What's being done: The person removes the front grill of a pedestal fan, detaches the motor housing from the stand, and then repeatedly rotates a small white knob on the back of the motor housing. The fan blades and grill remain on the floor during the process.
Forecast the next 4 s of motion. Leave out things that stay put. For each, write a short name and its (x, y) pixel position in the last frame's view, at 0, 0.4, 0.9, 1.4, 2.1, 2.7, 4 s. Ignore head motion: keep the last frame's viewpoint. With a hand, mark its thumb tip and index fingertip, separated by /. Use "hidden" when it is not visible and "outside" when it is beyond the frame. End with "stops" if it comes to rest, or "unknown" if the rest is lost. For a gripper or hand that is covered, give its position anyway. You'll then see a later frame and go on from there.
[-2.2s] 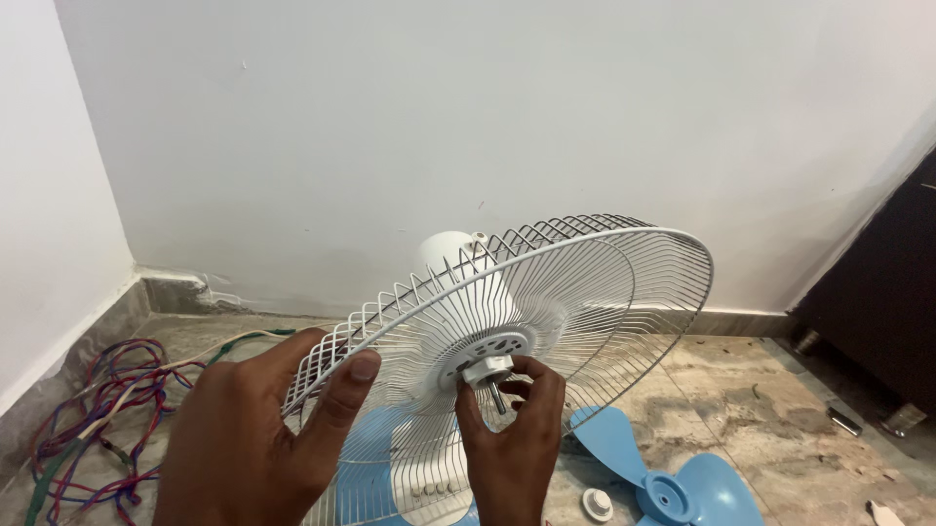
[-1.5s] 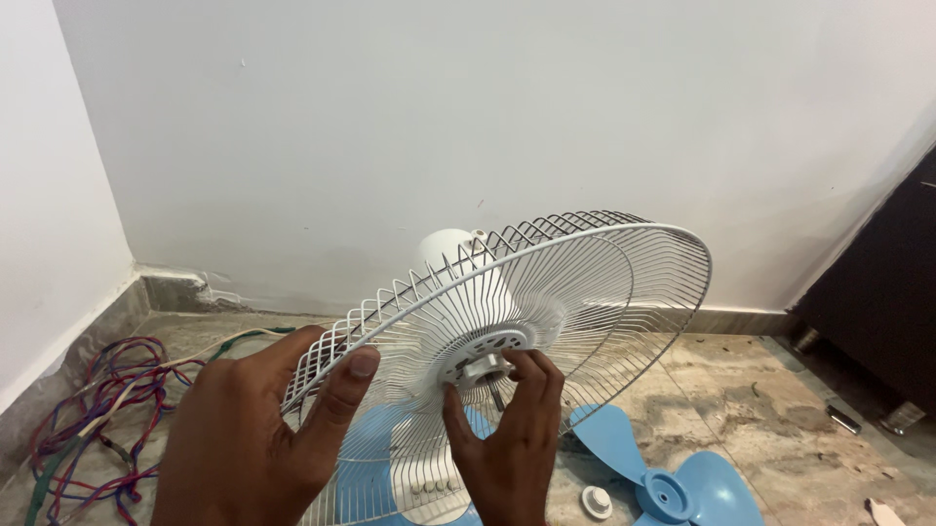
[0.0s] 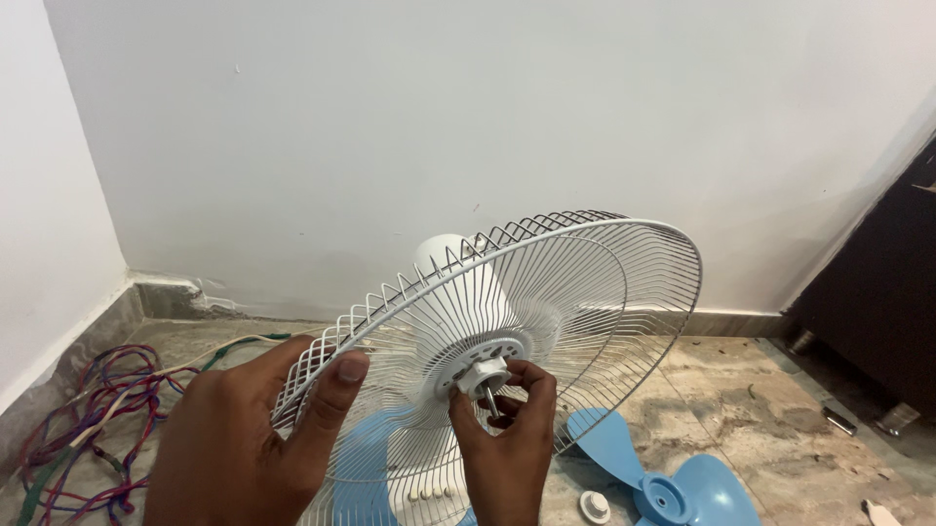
white wire fan grill: (483, 359) (481, 360) (479, 361) (479, 365) (475, 372) (468, 372) (465, 376)
white plastic locking nut: (483, 376) (479, 377) (481, 380) (489, 390) (493, 401) (500, 416) (591, 457)
left hand: (348, 361)/(331, 390) (353, 353)/(335, 382) (355, 353)/(336, 385) (359, 352)/(337, 386) (367, 351)/(334, 380) (364, 351)/(336, 381) (386, 348)/(332, 350)
right hand: (452, 395)/(506, 364) (451, 400)/(500, 358) (454, 401)/(505, 364) (463, 413)/(515, 375) (472, 427)/(518, 390) (483, 448)/(526, 402) (574, 472)/(610, 456)

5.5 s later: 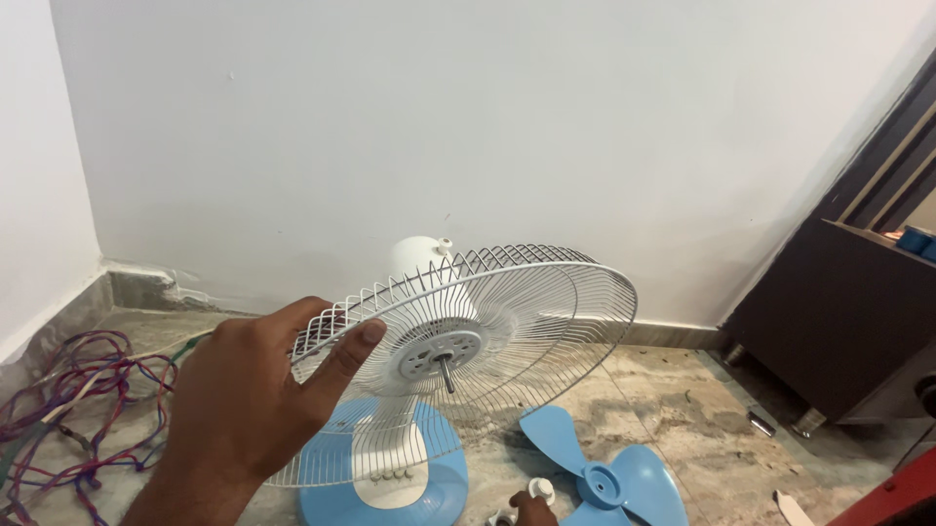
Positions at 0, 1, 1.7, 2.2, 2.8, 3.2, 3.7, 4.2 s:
white wire fan grill: (440, 354) (436, 354) (440, 355) (442, 355) (440, 356) (443, 359) (447, 365) (466, 387)
left hand: (376, 333)/(332, 339) (386, 323)/(328, 319) (387, 319)/(330, 316) (392, 322)/(334, 317) (397, 325)/(337, 323) (389, 323)/(335, 326) (377, 323)/(333, 336) (393, 337)/(333, 366)
right hand: (499, 506)/(511, 492) (395, 382)/(474, 328) (417, 372)/(463, 343) (428, 358)/(461, 341) (427, 354)/(455, 347) (425, 359)/(453, 354) (431, 366)/(458, 361) (445, 387)/(473, 383)

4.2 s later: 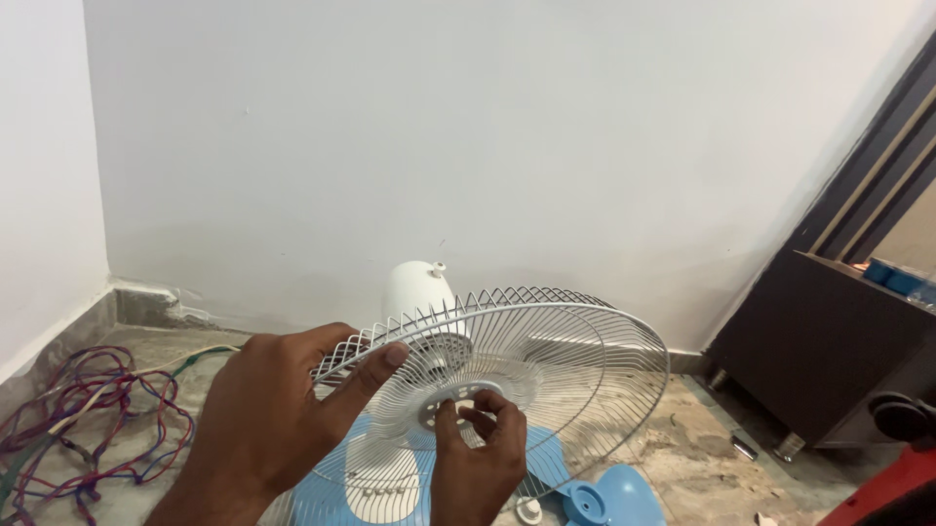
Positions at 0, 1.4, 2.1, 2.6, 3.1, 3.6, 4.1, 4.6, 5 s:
white wire fan grill: (468, 403) (632, 418) (556, 399) (512, 375) (500, 383) (498, 392) (538, 438) (519, 484) (519, 484)
white fan motor and stand with blue base: (424, 310) (424, 310) (424, 310) (424, 310) (424, 310) (424, 310) (424, 310) (424, 310) (359, 352)
left hand: (402, 354)/(343, 380) (518, 441)/(499, 472) (457, 424)/(464, 431) (418, 394)/(427, 405) (400, 401)/(424, 426) (404, 410)/(400, 442) (388, 424)/(390, 448) (387, 445)/(349, 410) (393, 440)/(366, 402)
right hand: (446, 405)/(474, 401) (595, 430)/(602, 405) (539, 418)/(538, 398) (505, 386)/(502, 369) (503, 388)/(497, 379) (502, 404)/(496, 396) (545, 462)/(540, 456) (514, 459)/(525, 444) (400, 370)/(440, 341)

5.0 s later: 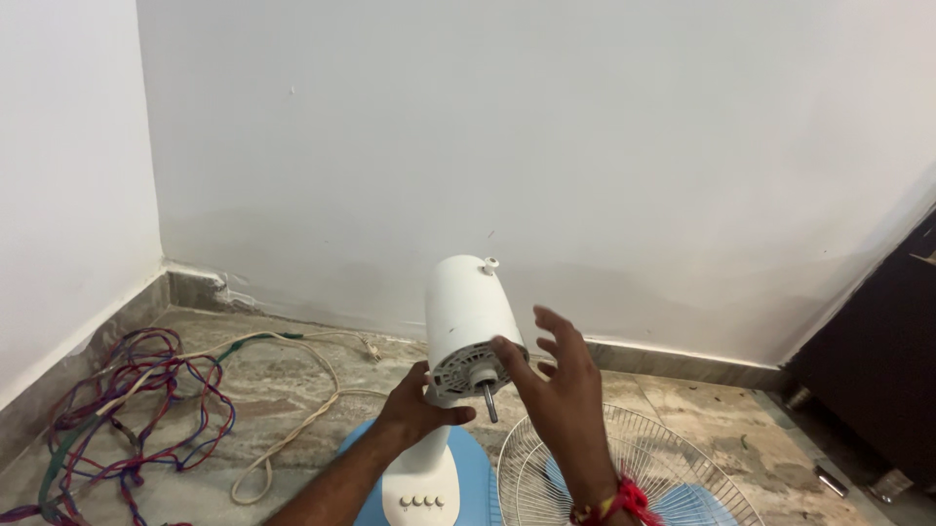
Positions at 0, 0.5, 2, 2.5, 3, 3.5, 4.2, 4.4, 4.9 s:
white fan motor and stand with blue base: (472, 321) (461, 306) (453, 348) (456, 356) (473, 368) (465, 365) (445, 363) stops
left hand: (469, 414)/(438, 370) (468, 386)/(454, 362) (421, 457)/(414, 391) (417, 453)/(369, 319) (434, 442)/(384, 323) (392, 430)/(379, 315) (379, 399)/(371, 299) (350, 343)/(378, 326) (365, 352)/(381, 379)
right hand: (497, 343)/(538, 315) (443, 331)/(503, 278) (447, 386)/(489, 323) (516, 376)/(482, 363) (491, 407)/(469, 409) (460, 429)/(445, 410) (435, 419)/(419, 432) (419, 428)/(409, 435) (414, 421)/(407, 450)

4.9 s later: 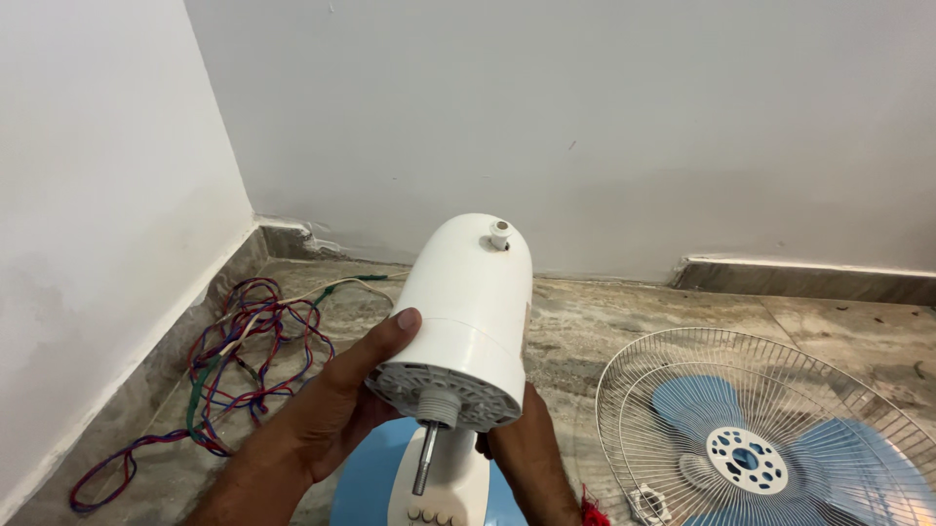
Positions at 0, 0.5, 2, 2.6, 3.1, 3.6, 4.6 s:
white fan motor and stand with blue base: (462, 314) (466, 315) (465, 315) (464, 311) (446, 303) (450, 301) (445, 292)
left hand: (402, 313)/(437, 339) (405, 315)/(445, 341) (409, 322)/(452, 343) (402, 317)/(435, 332) (371, 310)/(413, 315) (383, 304)/(429, 313) (374, 295)/(415, 300)
right hand: (483, 380)/(481, 409) (478, 397)/(481, 388) (474, 372)/(488, 361) (476, 366)/(480, 371) (513, 365)/(504, 364) (470, 387)/(473, 376) (480, 365)/(477, 355)

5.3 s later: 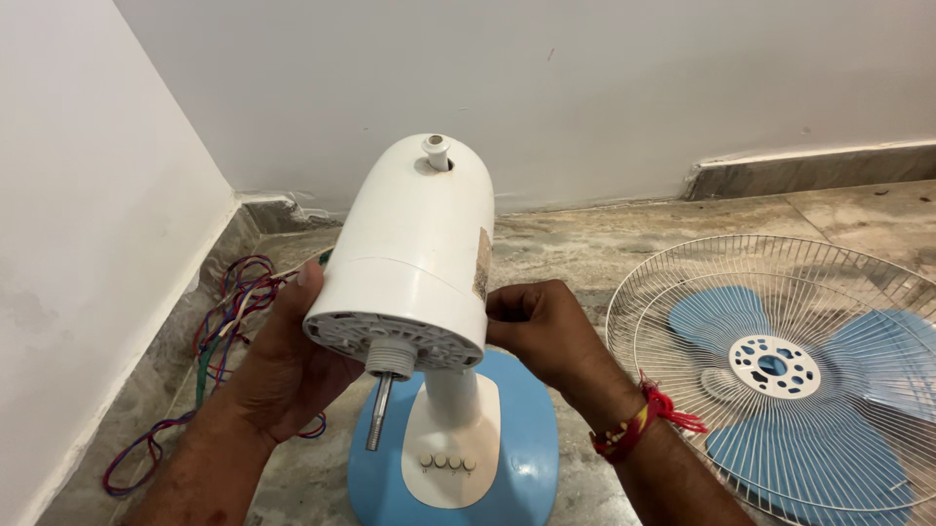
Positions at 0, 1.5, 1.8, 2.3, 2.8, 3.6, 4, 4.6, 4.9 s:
white fan motor and stand with blue base: (409, 248) (434, 258) (431, 268) (419, 276) (424, 273) (427, 269) (429, 274) (433, 274) (438, 275)
left hand: (305, 260)/(391, 264) (375, 292)/(427, 286) (345, 281)/(391, 277) (253, 255)/(360, 265) (378, 341)/(410, 332) (425, 366)/(429, 351) (418, 361)/(425, 343) (420, 367)/(425, 337) (423, 359)/(427, 329)
right hand: (472, 328)/(470, 318) (413, 390)/(459, 352) (408, 397)/(460, 348) (420, 377)/(473, 367) (445, 358)/(465, 388) (439, 377)/(470, 366) (444, 366)/(468, 373) (443, 365)/(473, 362) (457, 356)/(464, 378)

